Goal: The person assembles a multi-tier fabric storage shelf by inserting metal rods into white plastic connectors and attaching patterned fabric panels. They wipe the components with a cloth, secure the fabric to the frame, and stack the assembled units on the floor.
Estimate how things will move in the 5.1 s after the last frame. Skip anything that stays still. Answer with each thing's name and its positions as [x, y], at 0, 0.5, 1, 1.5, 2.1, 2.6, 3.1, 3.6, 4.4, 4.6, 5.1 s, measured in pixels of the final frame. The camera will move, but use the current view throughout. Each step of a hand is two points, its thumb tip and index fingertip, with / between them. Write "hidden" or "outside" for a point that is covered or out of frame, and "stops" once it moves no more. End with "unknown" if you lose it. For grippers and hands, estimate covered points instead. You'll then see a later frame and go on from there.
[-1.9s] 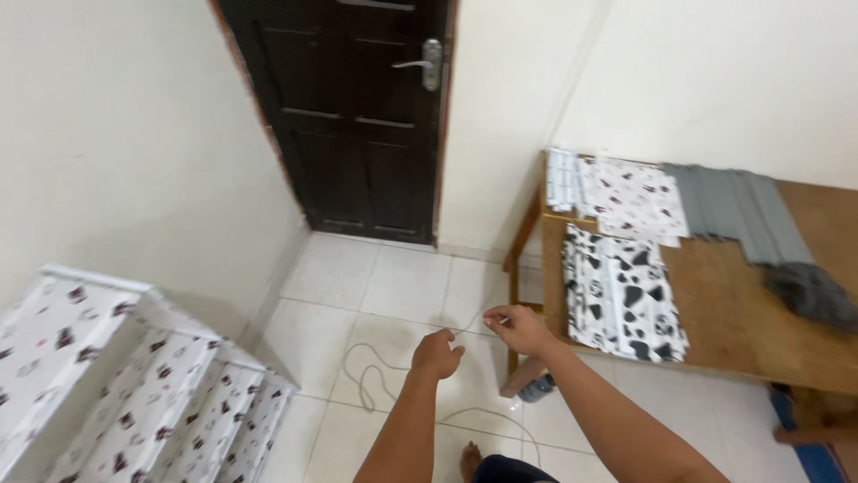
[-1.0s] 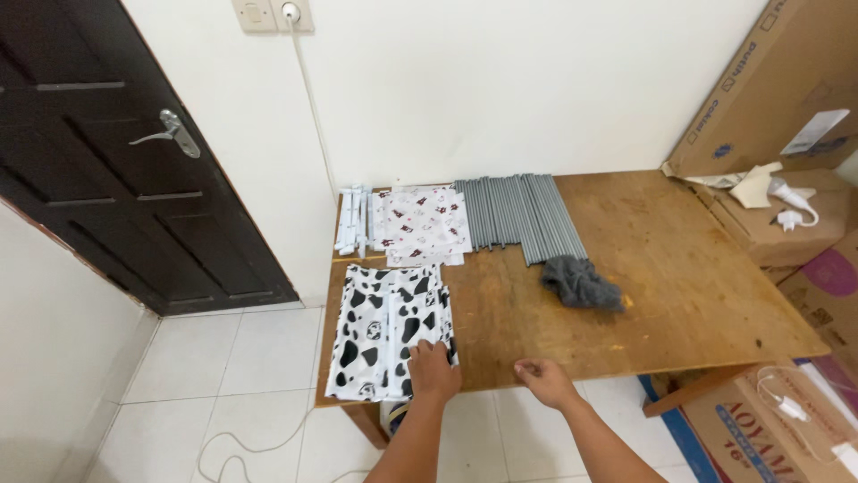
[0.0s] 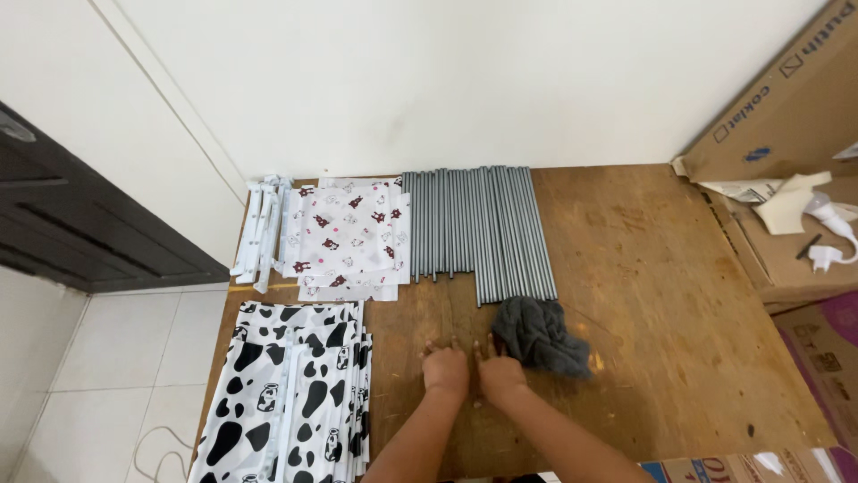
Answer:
white plastic connector bar: hidden hidden hidden hidden hidden [262, 219] [402, 219] [547, 241] [556, 248] [555, 252] [541, 248]
white plastic connector bar: hidden hidden hidden hidden hidden [272, 210] [419, 197] [600, 248] stops
left hand: [456, 358]/[451, 333] [448, 350]/[448, 352] [411, 318]/[399, 298] [270, 261]/[260, 254] [265, 270]/[251, 262] [269, 257]/[259, 254] [407, 251]/[399, 255] [534, 269]/[523, 268] [546, 280]/[531, 281] [546, 282]/[531, 283] [538, 277]/[532, 284]
right hand: [478, 403]/[476, 338] [461, 394]/[471, 359] [427, 350]/[436, 328] [296, 262]/[303, 248] [275, 263]/[275, 255] [280, 244]/[284, 237] [432, 246]/[437, 239] [592, 291]/[597, 285] [584, 281]/[586, 271] [564, 271]/[562, 260] [550, 273]/[546, 266]

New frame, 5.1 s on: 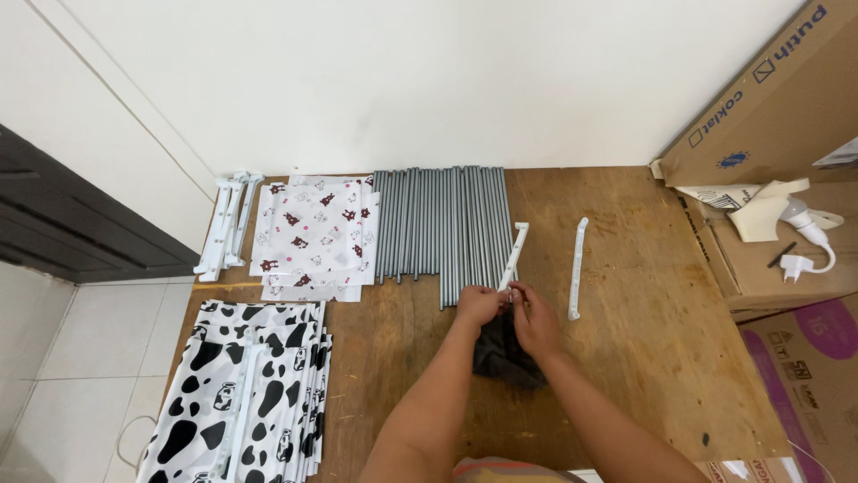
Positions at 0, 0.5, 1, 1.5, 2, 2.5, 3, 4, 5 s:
dark gray cloth: [504, 354] [490, 339] [495, 335] [507, 340] [525, 320] [508, 296] [568, 250] [514, 305] [532, 272]
white plastic connector bar: [512, 260] [494, 252] [479, 245] [477, 256] [488, 247] [485, 245] [483, 238] [497, 239] [508, 261]
left hand: [508, 291]/[502, 298] [484, 287]/[488, 291] [472, 293]/[474, 292] [471, 276]/[475, 299] [475, 288]/[480, 288] [484, 264]/[490, 276] [479, 253]/[484, 264] [487, 262]/[499, 267] [499, 270]/[509, 257]
right hand: [515, 292]/[513, 284] [484, 350]/[506, 320] [510, 343]/[513, 327] [511, 310]/[521, 312] [561, 271]/[543, 273] [536, 239]/[533, 250] [595, 200]/[573, 212] [504, 257]/[536, 234] [521, 219]/[527, 214]

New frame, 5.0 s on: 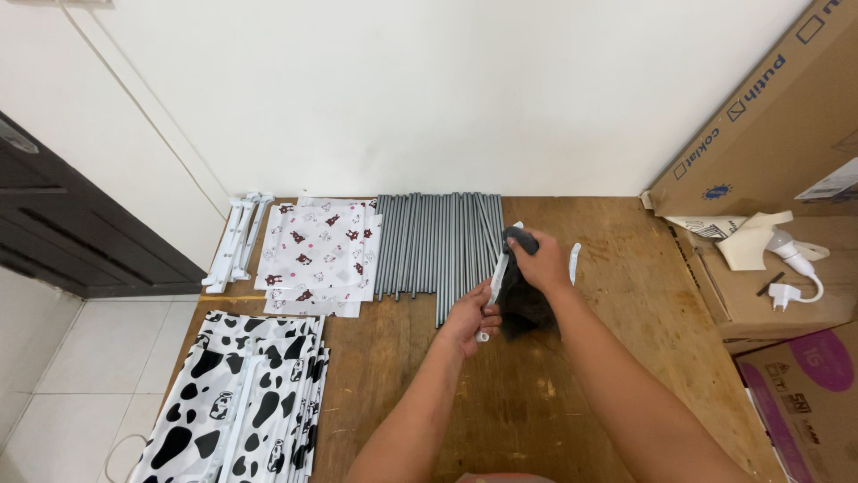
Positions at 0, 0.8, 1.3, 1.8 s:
dark gray cloth: [523, 293] [512, 313] [517, 313] [567, 266]
white plastic connector bar: [497, 279] [500, 252] [503, 246] [501, 240]
left hand: [488, 287]/[499, 276] [491, 272]/[497, 258] [496, 266]/[501, 253] [495, 264]/[491, 254]
right hand: [509, 239]/[515, 234] [505, 268]/[512, 268] [506, 260]/[517, 264] [600, 196]/[583, 202]

